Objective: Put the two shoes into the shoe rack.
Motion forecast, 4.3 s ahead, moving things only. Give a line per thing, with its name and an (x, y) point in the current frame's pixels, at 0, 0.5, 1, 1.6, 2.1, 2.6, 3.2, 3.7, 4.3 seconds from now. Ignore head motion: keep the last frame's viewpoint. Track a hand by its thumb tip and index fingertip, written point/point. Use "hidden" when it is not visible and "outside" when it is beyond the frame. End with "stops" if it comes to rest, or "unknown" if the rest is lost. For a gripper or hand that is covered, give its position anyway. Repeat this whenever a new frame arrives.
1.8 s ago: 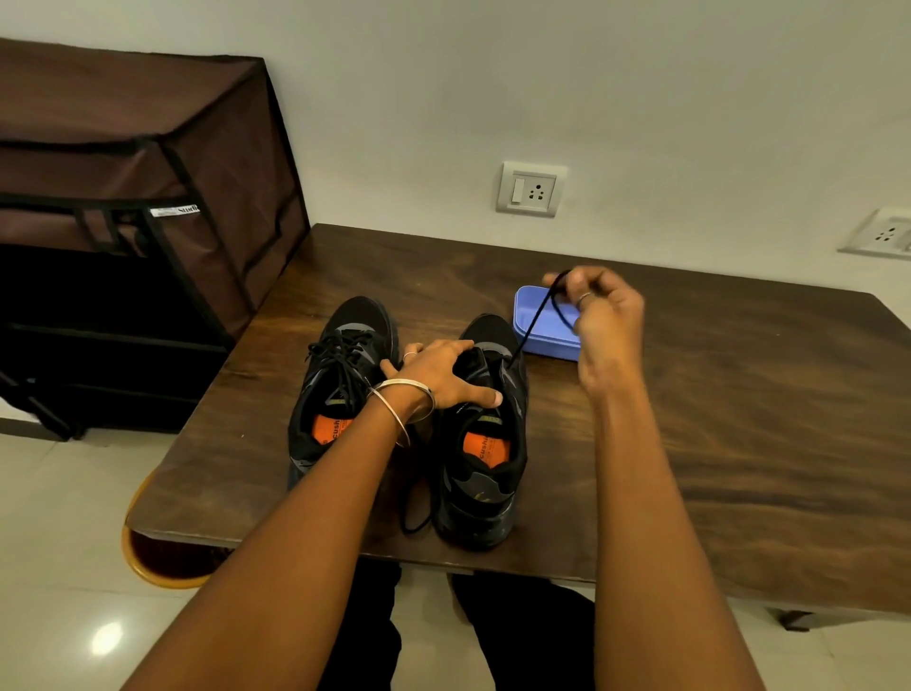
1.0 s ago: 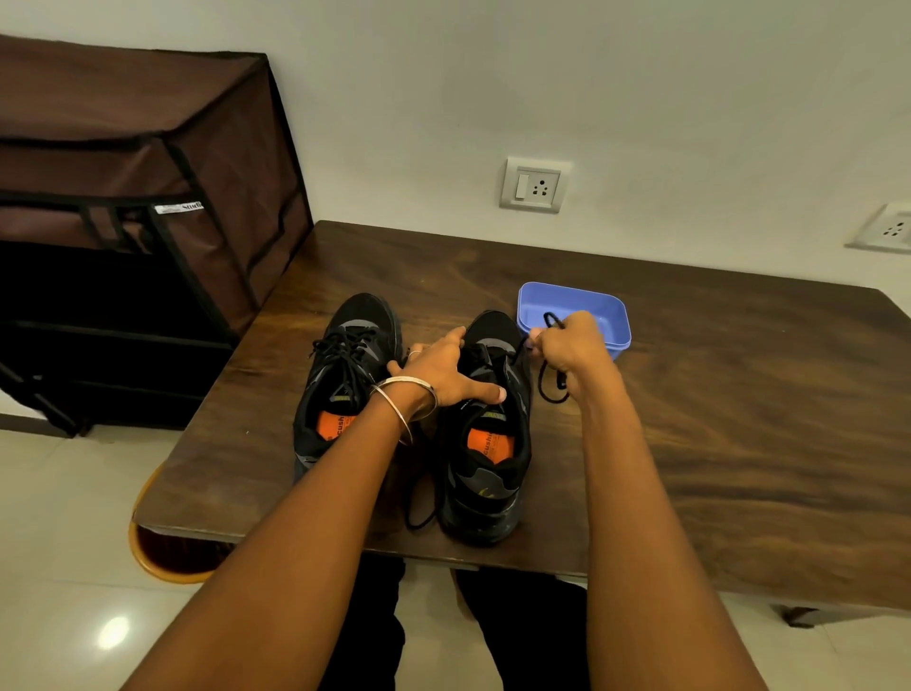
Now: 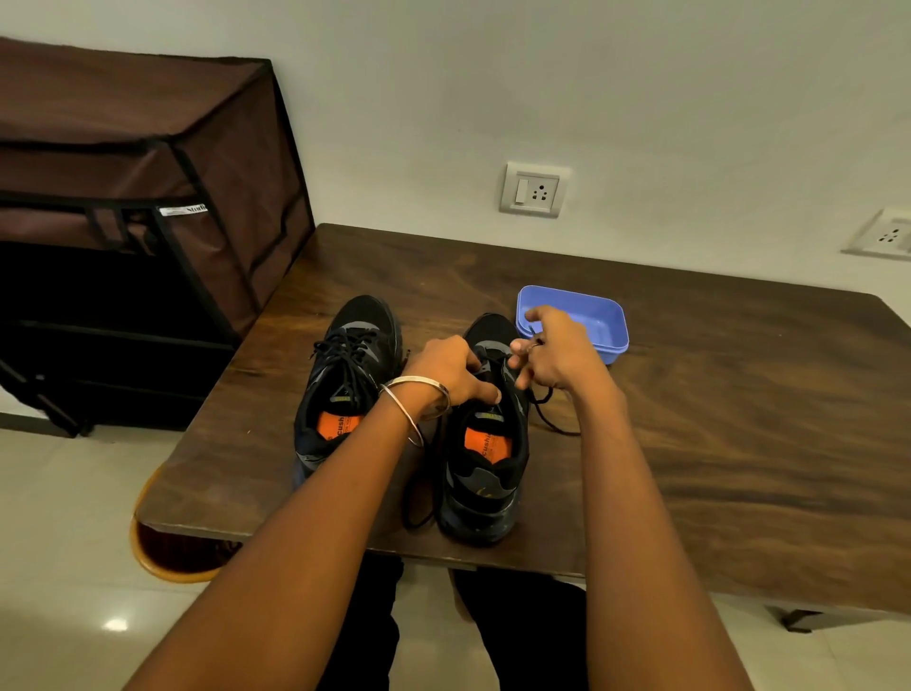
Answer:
black shoelace: (532, 376) (507, 363) (488, 369) (487, 371) (486, 367) (482, 362) (454, 361) (464, 342) (467, 375)
left hand: (500, 396)/(483, 371) (488, 388)/(484, 368) (474, 375)/(476, 366) (476, 385)/(479, 362) (477, 361)/(474, 366) (469, 346)/(471, 355) (463, 299)/(469, 303) (430, 282)/(438, 283) (465, 367)/(460, 365)
right hand: (528, 342)/(525, 332) (516, 351)/(508, 355) (488, 362)/(499, 360) (498, 370)/(488, 371) (496, 377)/(488, 371) (481, 371)/(492, 359) (490, 383)/(517, 389) (482, 391)/(512, 384) (484, 391)/(515, 385)

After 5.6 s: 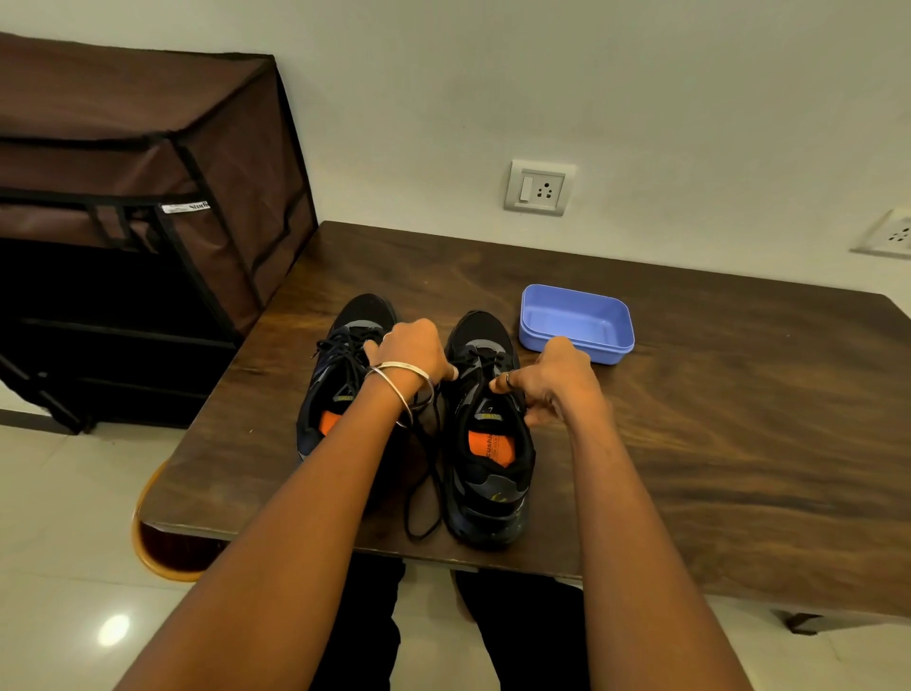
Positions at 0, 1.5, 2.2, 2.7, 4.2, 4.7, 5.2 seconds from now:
black shoelace: (448, 379) (476, 319) (485, 320) (481, 306) (493, 370) (496, 374) (498, 376)
left hand: (459, 368)/(437, 369) (429, 225)/(472, 250) (438, 296)/(433, 296) (447, 290)/(454, 292) (496, 367)/(494, 373) (485, 365)/(494, 368) (489, 371)/(494, 370)
right hand: (488, 387)/(527, 376) (473, 294)/(467, 301) (577, 305)/(572, 291) (537, 326)/(530, 326) (515, 394)/(510, 393) (514, 398)/(506, 397) (513, 400)/(506, 400)

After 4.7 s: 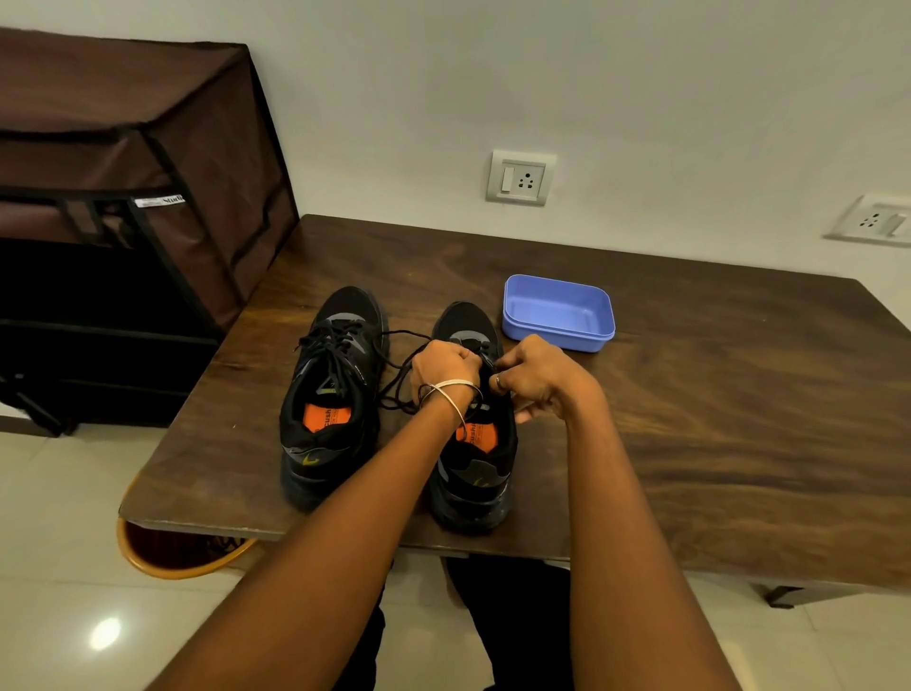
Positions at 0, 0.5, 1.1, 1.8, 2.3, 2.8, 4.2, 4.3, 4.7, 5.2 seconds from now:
black shoelace: (478, 363) (481, 366) (494, 360) (523, 339) (500, 344) (506, 338) (520, 350) (519, 355) (507, 350) (507, 351)
left hand: (468, 355)/(477, 358) (471, 361)/(477, 360) (479, 358)/(471, 359) (482, 400)/(467, 339) (483, 391)/(445, 301) (484, 390)/(444, 302) (481, 391)/(454, 369) (482, 392)/(458, 367) (478, 386)/(464, 364) (500, 336)/(499, 340)
right hand: (496, 387)/(489, 386) (495, 389)/(489, 389) (499, 354)/(495, 364) (594, 278)/(590, 273) (516, 328)/(504, 332) (499, 324)/(504, 327) (546, 271)/(540, 294) (510, 293)/(515, 310) (479, 294)/(488, 328) (538, 238)/(505, 264)

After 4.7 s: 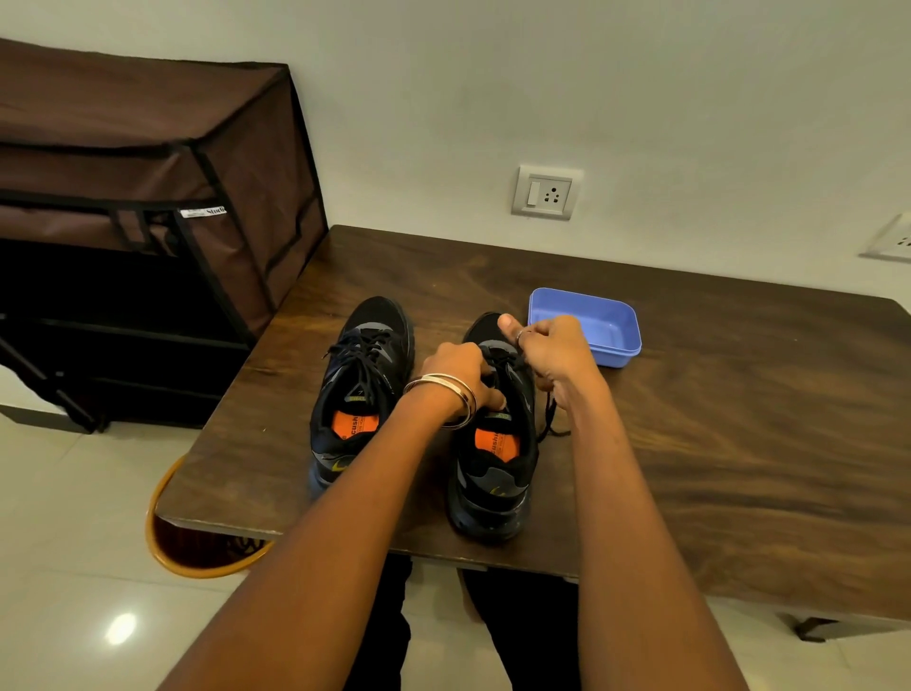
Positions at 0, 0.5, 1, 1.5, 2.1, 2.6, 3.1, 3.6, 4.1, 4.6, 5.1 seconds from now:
black shoelace: (534, 363) (535, 365) (523, 362) (528, 369) (494, 368) (490, 373) (493, 367) (489, 365) (489, 369) (497, 376) (496, 376)
left hand: (504, 399)/(489, 376) (528, 349)/(528, 354) (476, 336)/(472, 346) (505, 404)/(488, 376) (475, 373)/(479, 366) (475, 380)/(482, 369) (492, 385)/(485, 373) (477, 372)/(483, 363) (484, 383)/(483, 365) (490, 385)/(487, 367) (492, 387)/(483, 367)
right hand: (508, 307)/(516, 342) (569, 254)/(535, 279) (505, 332)/(508, 331) (519, 353)/(518, 355) (498, 366)/(505, 380) (500, 374)/(496, 385) (500, 372)/(496, 384) (501, 368)/(496, 383) (492, 371)/(494, 377) (505, 373)/(496, 382) (512, 380)/(497, 384)

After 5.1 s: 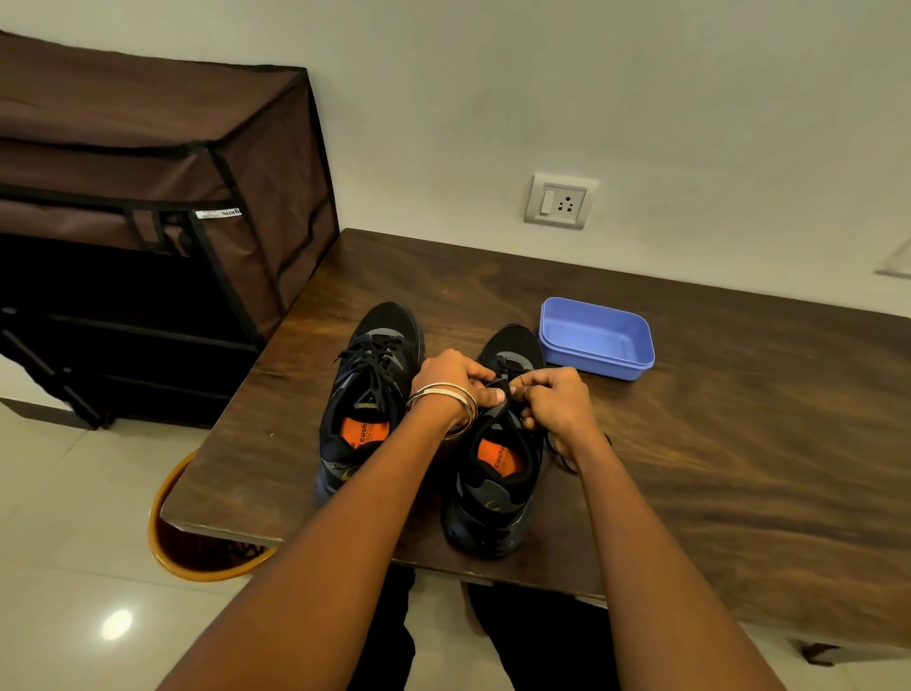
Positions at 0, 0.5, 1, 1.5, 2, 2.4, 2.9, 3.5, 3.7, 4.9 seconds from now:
black shoelace: (508, 386) (504, 386) (503, 375) (497, 361) (495, 351) (492, 373) (485, 382) (453, 361) (469, 382) (511, 317)
left hand: (504, 397)/(494, 377) (491, 397)/(492, 379) (491, 366)/(492, 379) (490, 337)/(492, 342) (476, 328)/(491, 329) (503, 354)/(496, 354) (489, 385)/(490, 384) (439, 296)/(440, 310) (463, 348)/(454, 369) (459, 316)/(475, 330)
right hand: (524, 391)/(509, 395) (516, 388)/(506, 391) (485, 386)/(505, 379) (492, 392)/(536, 386) (512, 388)/(526, 377) (497, 402)/(529, 404) (505, 425)/(529, 408) (505, 423)/(531, 414) (512, 421)/(541, 412) (632, 322)/(627, 296)

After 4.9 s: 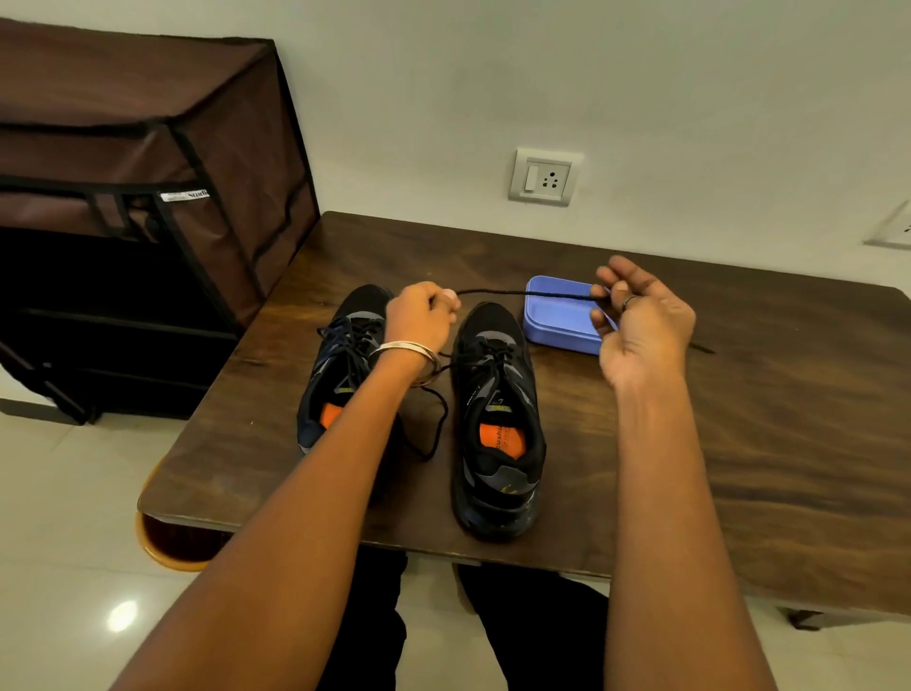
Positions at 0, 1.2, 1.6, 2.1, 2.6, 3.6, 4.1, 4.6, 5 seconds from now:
black shoelace: (491, 295) (507, 342) (506, 347) (509, 368) (508, 371) (542, 350) (526, 374) (565, 350) (521, 365)
left hand: (439, 295)/(455, 309) (519, 334)/(526, 299) (513, 329)/(509, 331) (503, 363)/(497, 364) (506, 372)/(498, 370) (515, 398)/(507, 351) (521, 399)/(510, 351) (517, 399)/(510, 353) (504, 399)/(491, 338)
right hand: (614, 297)/(608, 269) (527, 300)/(529, 318) (514, 325)/(518, 351) (526, 390)/(527, 386) (516, 400)/(513, 390) (597, 330)/(580, 331) (533, 384)/(534, 387) (630, 281)/(619, 290) (541, 370)/(537, 379)

